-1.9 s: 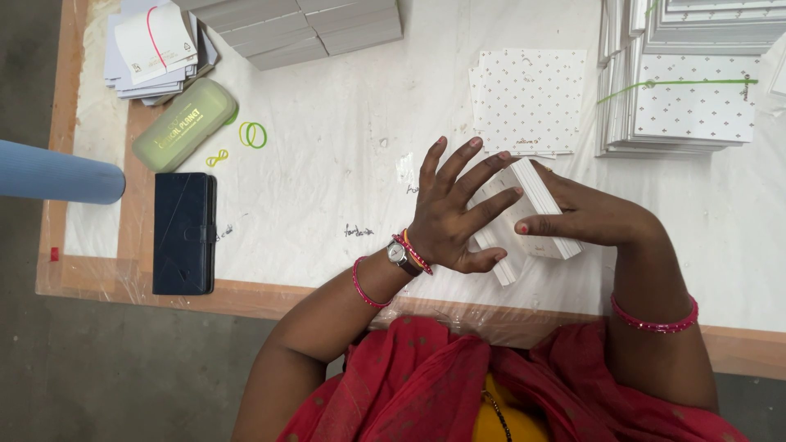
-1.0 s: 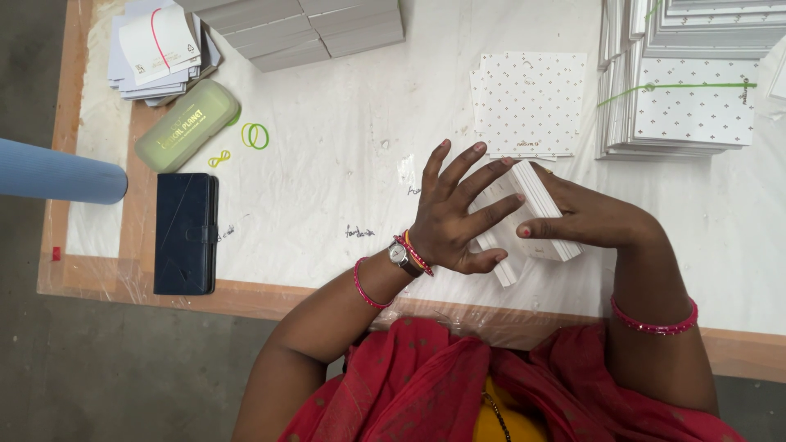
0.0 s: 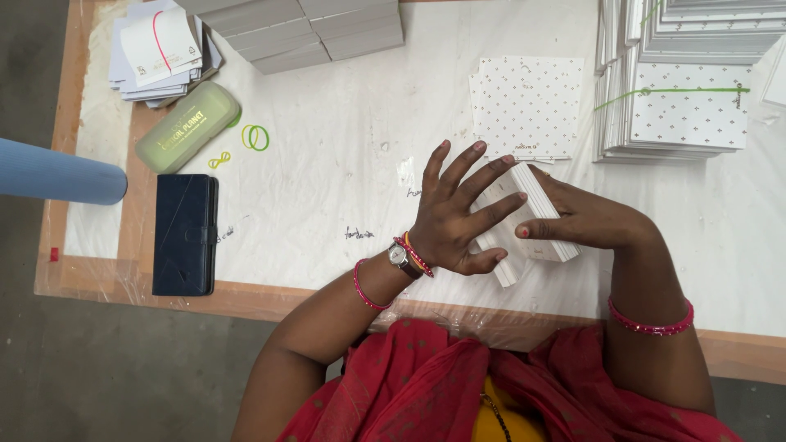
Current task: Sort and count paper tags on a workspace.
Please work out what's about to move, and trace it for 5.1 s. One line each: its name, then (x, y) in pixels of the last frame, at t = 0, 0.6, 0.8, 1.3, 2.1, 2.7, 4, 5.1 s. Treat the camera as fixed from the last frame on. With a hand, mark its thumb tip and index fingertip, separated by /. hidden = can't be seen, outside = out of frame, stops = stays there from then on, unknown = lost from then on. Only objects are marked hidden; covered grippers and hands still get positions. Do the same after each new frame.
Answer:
right hand: (523, 232)/(522, 162) (524, 231)/(520, 159) (525, 231)/(523, 159) (523, 232)/(521, 159) (524, 234)/(520, 160) (523, 231)/(521, 157) (538, 217)/(521, 169) (540, 217)/(522, 169)

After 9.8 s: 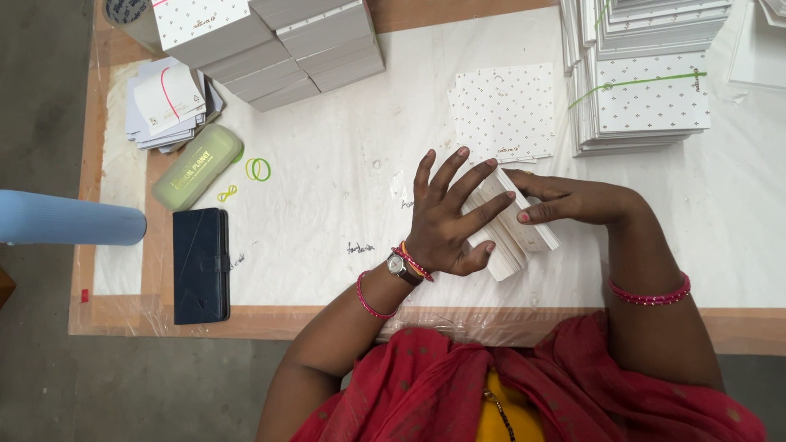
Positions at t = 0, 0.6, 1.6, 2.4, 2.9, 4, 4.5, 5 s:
thick stack of white dotted paper tags: (501, 225) (502, 225) (502, 226) (501, 225) (501, 226) (493, 236) (486, 229) (453, 233)
thin stack of white dotted paper tags: hidden hidden hidden hidden hidden (536, 203) (618, 229) (628, 231)
left hand: (497, 239)/(512, 194) (497, 240)/(509, 195) (493, 240)/(495, 203) (494, 239)/(508, 196) (495, 241)/(509, 195) (504, 250)/(484, 206) (468, 225)/(478, 215) (429, 230)/(445, 215)
right hand: (523, 218)/(499, 176) (524, 219)/(502, 178) (525, 218)/(495, 180) (524, 220)/(501, 176) (524, 221)/(498, 178) (538, 200)/(514, 172) (645, 221)/(650, 205) (650, 136)/outside

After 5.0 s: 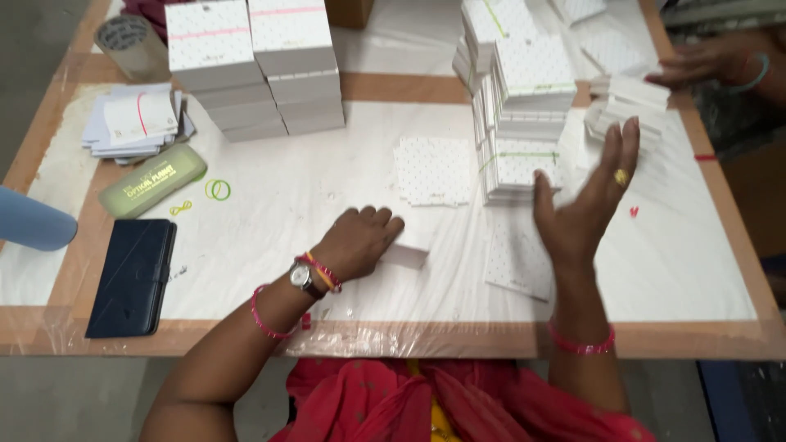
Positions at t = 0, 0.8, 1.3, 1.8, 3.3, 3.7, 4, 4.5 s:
thick stack of white dotted paper tags: (395, 249) (409, 247) (411, 245) (414, 248) (274, 165) (289, 162) stops
left hand: (376, 244)/(391, 232) (386, 266)/(398, 222) (206, 115)/(239, 109) (389, 264)/(401, 233) (262, 163)/(260, 168) (271, 148)/(242, 141) (308, 121)/(323, 112) (496, 273)/(492, 225)
right hand: (530, 176)/(602, 139) (429, 260)/(446, 227) (428, 262)/(441, 232) (431, 260)/(445, 232) (412, 266)/(407, 251) (419, 270)/(414, 256) (530, 258)/(543, 237) (515, 257)/(560, 226)

